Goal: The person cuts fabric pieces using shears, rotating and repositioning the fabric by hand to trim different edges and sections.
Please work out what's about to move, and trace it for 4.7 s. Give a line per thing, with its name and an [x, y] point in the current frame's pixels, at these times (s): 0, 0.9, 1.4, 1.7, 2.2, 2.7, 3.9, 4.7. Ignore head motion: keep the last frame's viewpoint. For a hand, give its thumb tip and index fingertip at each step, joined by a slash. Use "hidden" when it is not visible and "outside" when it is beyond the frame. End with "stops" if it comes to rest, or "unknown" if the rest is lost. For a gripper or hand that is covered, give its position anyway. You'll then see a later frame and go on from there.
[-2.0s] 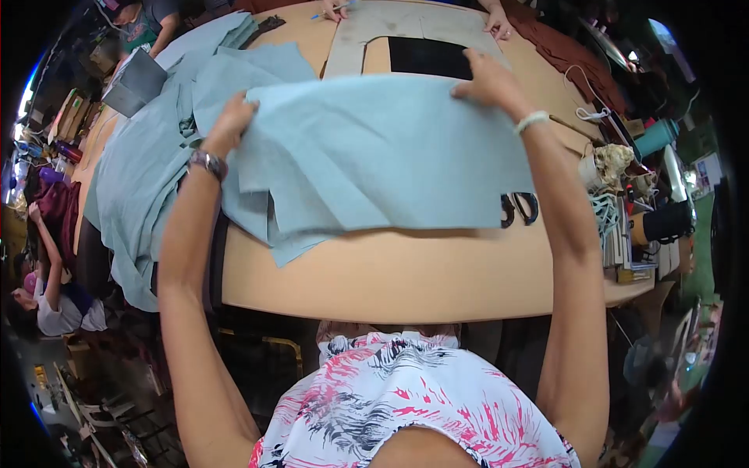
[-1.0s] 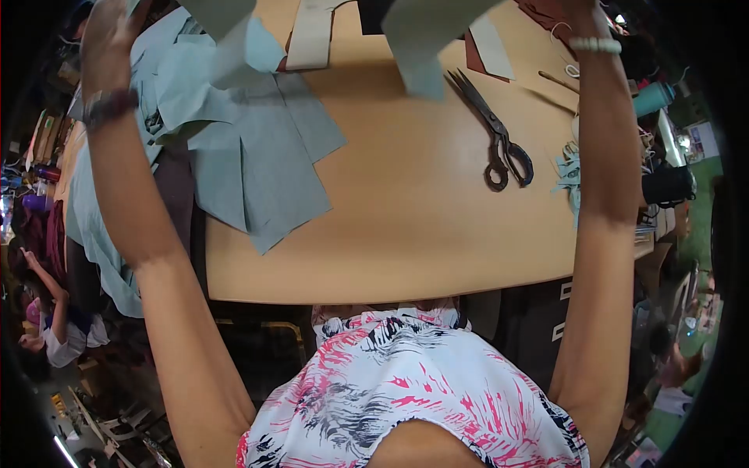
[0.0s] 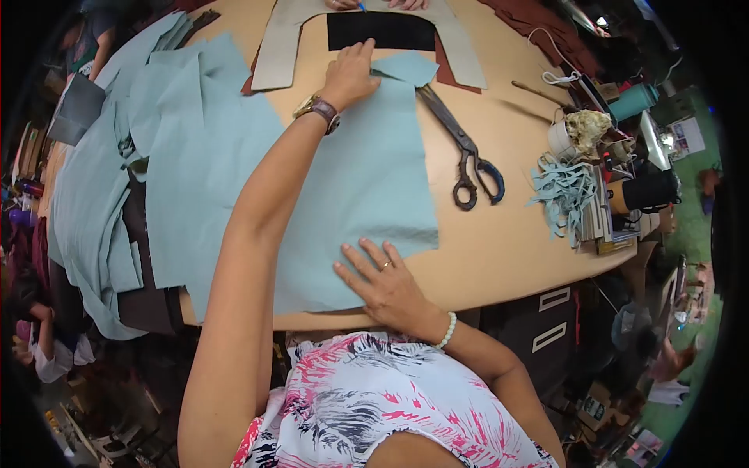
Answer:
light blue fabric piece: [316, 205] [302, 242] [304, 243] [304, 247] [307, 248] [307, 247] [311, 250] [310, 254]
large black shears: [465, 144] [465, 145] [474, 257] [464, 337] [451, 325] [450, 322] [448, 326] [446, 308]
left hand: [377, 74]/[374, 49] [365, 143]/[367, 114] [407, 279]/[421, 258] [409, 284]/[420, 267] [421, 292]/[431, 276] [422, 294]/[431, 278] [424, 297]/[433, 281] [425, 305]/[432, 292]
right hand: [365, 296]/[341, 267] [466, 183]/[474, 166] [474, 310]/[484, 305] [461, 389]/[473, 383] [437, 377]/[451, 370] [435, 372]/[449, 366] [436, 375]/[449, 373] [432, 361]/[440, 356]

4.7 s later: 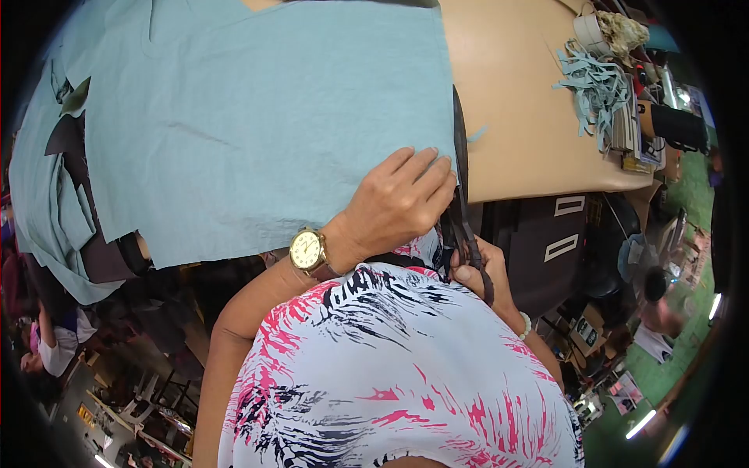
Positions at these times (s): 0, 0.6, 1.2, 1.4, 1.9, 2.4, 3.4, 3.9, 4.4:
light blue fabric piece: [269, 131] [272, 131] [271, 129] [268, 131] [272, 133] [275, 135] [272, 125] [298, 112] [282, 88]
large black shears: [462, 199] [462, 202] [461, 209] [460, 200] [461, 188] [460, 191] [464, 179] [466, 168] [465, 170]
right hand: [447, 271]/[456, 264] [444, 275]/[457, 272] [443, 275]/[456, 277] [447, 266]/[455, 265] [448, 246]/[451, 251] [441, 250]/[441, 248] [444, 224]/[443, 231] [457, 227]/[453, 232] [464, 226]/[456, 230]

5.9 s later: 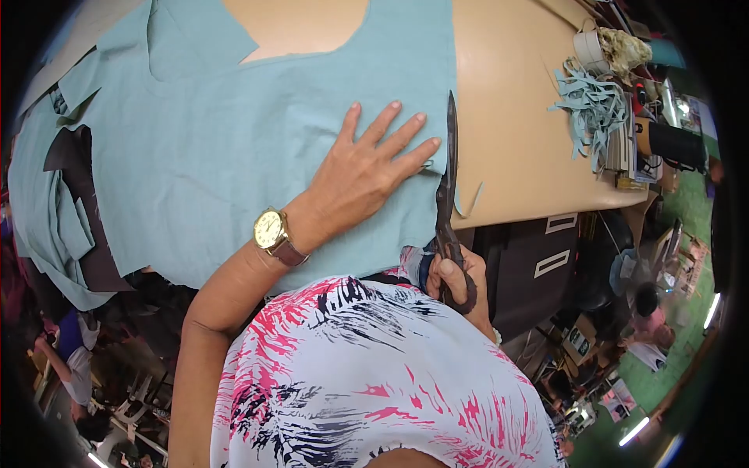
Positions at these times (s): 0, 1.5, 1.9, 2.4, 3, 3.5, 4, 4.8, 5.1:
light blue fabric piece: [275, 164] [276, 163] [280, 167] [281, 169] [280, 172] [275, 147] [299, 148] [302, 183] [298, 174]
large black shears: [446, 205] [450, 198] [452, 199] [454, 203] [458, 184] [457, 187] [463, 190] [456, 240] [461, 212]
left hand: [402, 167]/[433, 140] [404, 191]/[436, 164] [403, 194]/[435, 166] [401, 199]/[433, 172] [399, 209]/[430, 181] [427, 108]/[439, 83] outside [409, 57]/[403, 33] [406, 54]/outside
right hand: [436, 259]/[433, 267] [432, 244]/[428, 253] [432, 247]/[432, 257] [437, 249]/[438, 258] [448, 226]/[438, 239] [438, 231]/[436, 248] [450, 234]/[449, 250] [439, 248]/[442, 261] [451, 265]/[447, 260]

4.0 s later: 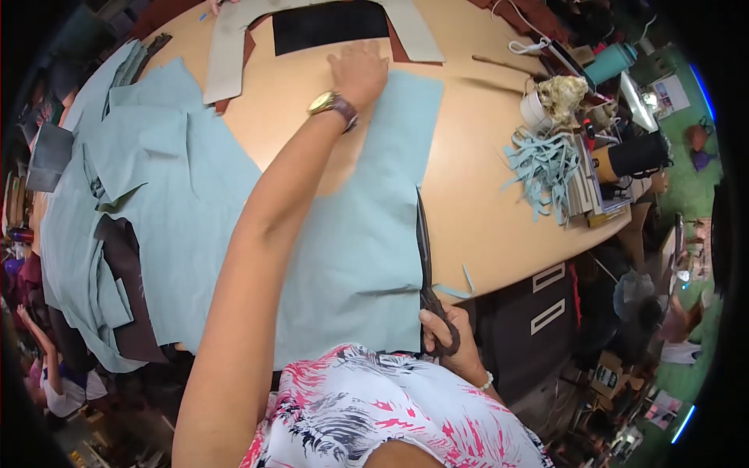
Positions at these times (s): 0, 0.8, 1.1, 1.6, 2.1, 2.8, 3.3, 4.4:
light blue fabric piece: [304, 257] [308, 287] [303, 282] [274, 273] [270, 275] [274, 277] [280, 288] [282, 293]
large black shears: [427, 278] [427, 317] [427, 295] [390, 218] [386, 213] [385, 210] [380, 211] [380, 217]
left hand: [389, 66]/[371, 54] [371, 186]/[367, 163] [363, 193]/[350, 139] [321, 197]/[293, 116] [318, 194]/[285, 113] [319, 194]/[288, 115] [327, 215]/[295, 136] [327, 221]/[294, 140]
right hand: [420, 314]/[423, 326] [413, 325]/[420, 335] [422, 336]/[423, 333] [400, 331]/[377, 286] [386, 327]/[377, 289] [374, 319]/[383, 303] [375, 316]/[366, 268] [364, 302]/[364, 278]

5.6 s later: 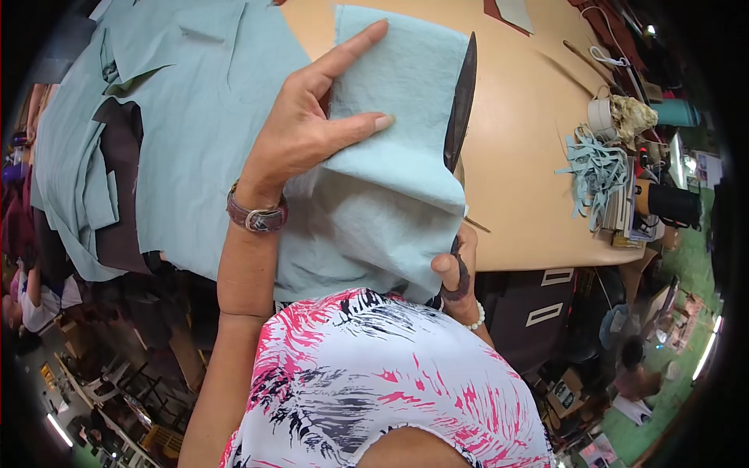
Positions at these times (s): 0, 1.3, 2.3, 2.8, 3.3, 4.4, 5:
light blue fabric piece: [310, 211] [310, 200] [319, 209] [324, 198] hidden [340, 209] [296, 210]
large black shears: [453, 158] [449, 151] [452, 162] [452, 159] [447, 162] [450, 164] [504, 89]
left hand: [388, 126]/[386, 35] [396, 50]/outside [403, 110]/[387, 18] [399, 105]/[383, 16] unknown
right hand: [433, 267]/[416, 209] [406, 254]/[407, 228] [428, 263]/[412, 209] [420, 256]/[411, 214] [409, 251]/[407, 220] [407, 239]/[416, 225] [497, 128]/[520, 137]

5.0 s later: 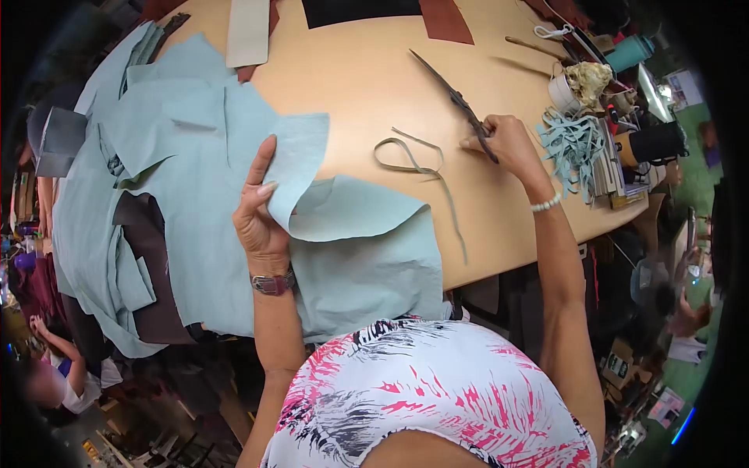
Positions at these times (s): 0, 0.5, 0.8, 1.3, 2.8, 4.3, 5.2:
light blue fabric piece: [316, 263] [327, 265] [343, 259] [282, 257] [240, 171] [274, 177] [280, 169]
large black shears: [463, 108] [459, 103] [459, 103] [459, 103] [458, 105] [487, 242] [486, 255]
thin light blue fabric strip: [419, 167] [436, 163] [587, 122] hidden hidden hidden hidden
left hand: [271, 184]/[271, 137] [279, 186]/[281, 140] [286, 187]/[288, 140] [379, 160]/[358, 106] [414, 174]/[421, 150] [447, 199]/[458, 181] [451, 194]/[462, 178]
right hand: [467, 144]/[490, 146] [454, 158]/[447, 148] [586, 122]/[584, 115] [429, 117]/[419, 104] [478, 152]/[482, 138] [483, 291]/[491, 292] [476, 299]/[485, 303]

